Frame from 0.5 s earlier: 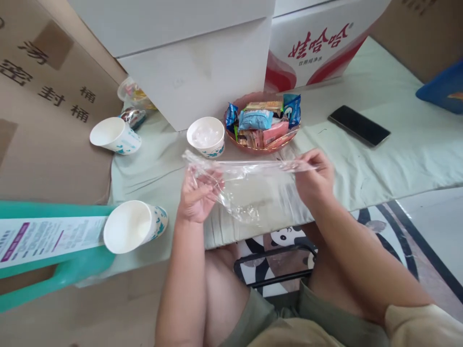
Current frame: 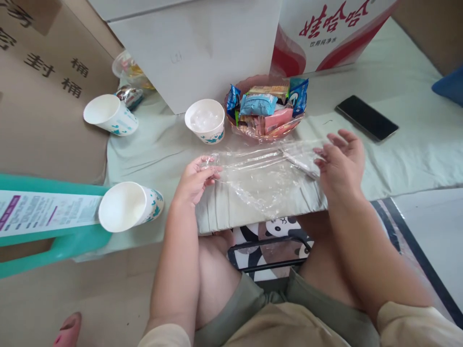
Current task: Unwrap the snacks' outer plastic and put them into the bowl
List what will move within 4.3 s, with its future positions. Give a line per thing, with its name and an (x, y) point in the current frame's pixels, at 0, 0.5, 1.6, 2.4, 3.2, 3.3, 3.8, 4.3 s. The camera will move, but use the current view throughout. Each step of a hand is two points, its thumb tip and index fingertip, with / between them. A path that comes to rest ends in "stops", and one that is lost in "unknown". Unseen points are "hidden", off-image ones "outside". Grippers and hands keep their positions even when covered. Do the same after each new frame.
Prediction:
clear plastic wrap: (264, 175) (246, 171) (267, 192) (271, 197) (269, 193) (269, 191) (269, 194) (264, 205)
left hand: (219, 170)/(214, 162) (217, 181)/(201, 156) (245, 224)/(240, 221) (232, 203)/(232, 206) (229, 185)/(227, 182) (228, 182)/(224, 178) (227, 196)/(219, 183) (226, 233)/(214, 220)
right hand: (326, 145)/(339, 134) (264, 202)/(262, 201) (328, 215)/(329, 215) (325, 204)/(319, 210) (314, 177)/(315, 171) (314, 180)/(317, 165) (315, 181)/(313, 170) (311, 188)/(316, 174)

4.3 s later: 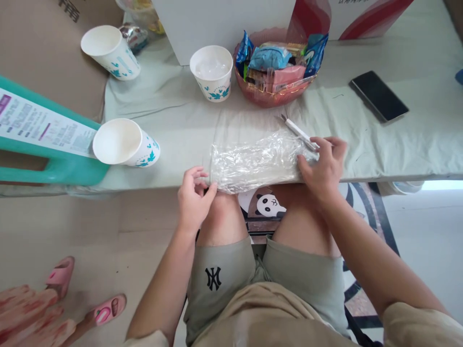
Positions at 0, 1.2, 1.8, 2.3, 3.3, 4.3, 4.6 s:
clear plastic wrap: (256, 164) (272, 179) (271, 152) (286, 146) (282, 184) (273, 181) (275, 188)
left hand: (215, 184)/(204, 171) (272, 167)/(269, 146) (265, 134)/(265, 141) (268, 162)/(260, 140) (275, 170)/(267, 171) (263, 177)/(259, 169) (252, 171)/(252, 183)
right hand: (304, 154)/(312, 140) (289, 172)/(294, 151) (283, 139)/(286, 146) (295, 158)/(312, 138) (305, 168)/(301, 178) (286, 178)/(288, 180) (301, 179)/(295, 185)

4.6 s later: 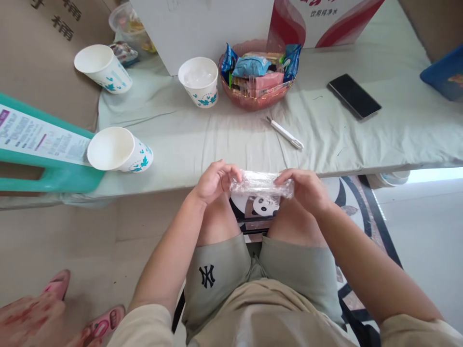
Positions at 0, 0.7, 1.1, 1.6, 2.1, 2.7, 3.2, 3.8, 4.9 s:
dark blue snack packet: (229, 61) (229, 61) (229, 61) (229, 61) (229, 61) (229, 61) (222, 58) (389, 10) (381, 15)
dark blue snack packet: (291, 62) (291, 62) (291, 62) (291, 62) (291, 62) (291, 62) (284, 62) outside (448, 32)
clear plastic wrap: (260, 184) (265, 149) (234, 92) hidden hidden hidden hidden hidden hidden
red bowl of snacks: (256, 77) (256, 77) (256, 77) (256, 77) (256, 77) (256, 77) (249, 76) (414, 51) (403, 36)
white paper cup with plastic scraps: (200, 82) (200, 82) (200, 82) (200, 82) (200, 82) (200, 82) (190, 79) outside outside
left hand: (237, 170)/(239, 181) (261, 152)/(264, 151) (213, 113)/(215, 115) (193, 108)/(195, 117) (185, 107)/(188, 115) (194, 102)/(196, 110) (194, 102)/(176, 83) outside/(346, 7) (309, 67)/(313, 65)
right hand: (283, 175)/(279, 181) (266, 156)/(276, 137) (232, 99)/(237, 95) (192, 94)/(190, 96) unknown

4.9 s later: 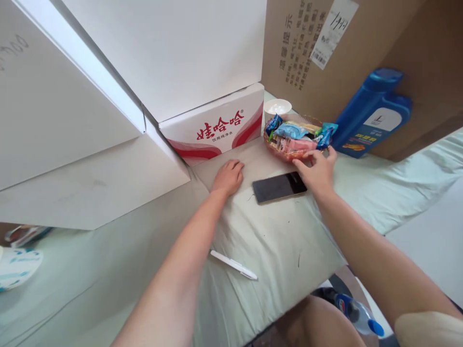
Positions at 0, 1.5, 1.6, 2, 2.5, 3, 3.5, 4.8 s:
dark blue snack packet: (326, 134) hidden hidden hidden hidden (294, 101) stops
red bowl of snacks: (297, 140) (275, 122) stops
empty white paper cup with teal print: (17, 267) (17, 267) (17, 267) (17, 267) (17, 267) (17, 267) (17, 267) (104, 225)
clear plastic bowl: (29, 222) (29, 222) (29, 222) (29, 218) outside (27, 273) (170, 234) (192, 222)
wrapped yellow snack bars: (58, 206) (58, 206) (58, 206) (44, 210) outside (61, 326) (97, 333) (97, 333)
light blue and yellow snack packets: hidden hidden hidden (31, 214) outside outside (78, 289) (78, 289)
left hand: (240, 172)/(243, 165) (130, 299)/(137, 296) (128, 299)/(127, 295) (135, 308)/(119, 324) (137, 309)/(125, 319) (148, 312)/(157, 317) (138, 306)/(133, 316) (154, 296)/(163, 294)
right hand: (293, 158)/(300, 155) (86, 313)/(77, 305) (47, 307)/(39, 301) (38, 235)/(50, 226) outside outside/(20, 273) (149, 260)/(157, 254) (86, 273)/(99, 271)

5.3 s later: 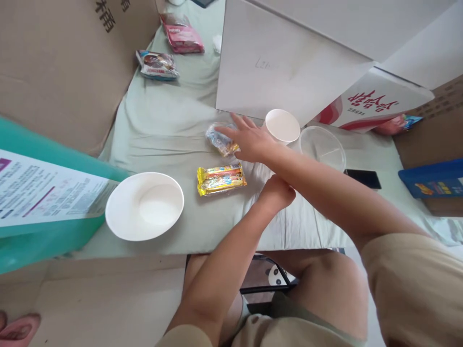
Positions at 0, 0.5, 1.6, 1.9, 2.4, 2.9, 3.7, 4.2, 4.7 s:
light blue and yellow snack packets: (223, 141) (313, 170) (296, 184) (293, 182) (300, 185) (287, 176) (297, 204) (301, 206) (300, 208)
clear plastic wrap: (223, 141) (315, 173) (299, 186) (296, 185) (305, 186) (291, 179) (303, 208) (311, 210) (312, 212)
white pen-shaped craft knife: hidden hidden (321, 195) (329, 191) (305, 203) (322, 212) (341, 198) stops
right hand: (241, 150)/(220, 130) (293, 181)/(319, 147) (319, 195)/(320, 190) (330, 197)/(324, 197) (313, 197)/(297, 214) (317, 205)/(313, 218) (314, 206)/(307, 196) (339, 210)/(333, 203) (352, 199)/(347, 193)

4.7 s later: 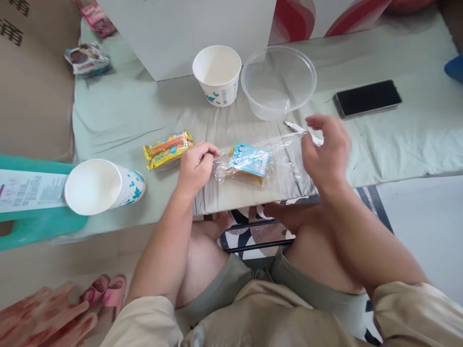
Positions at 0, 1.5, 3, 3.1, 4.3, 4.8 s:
light blue and yellow snack packets: (250, 162) (247, 165) (325, 83) (318, 75) (279, 92) (279, 92)
clear plastic wrap: (253, 162) (249, 171) (253, 171) (255, 171) (257, 185) (298, 206)
left hand: (212, 157)/(220, 157) (215, 132)/(214, 139) (217, 146)/(212, 151) (217, 146)/(211, 151) (240, 190)/(243, 182) (251, 227)/(273, 191)
right hand: (308, 133)/(302, 127) (264, 206)/(255, 208) (322, 83)/(305, 77) (324, 69)/(308, 66) (306, 208)/(297, 196) (365, 183)/(371, 187)

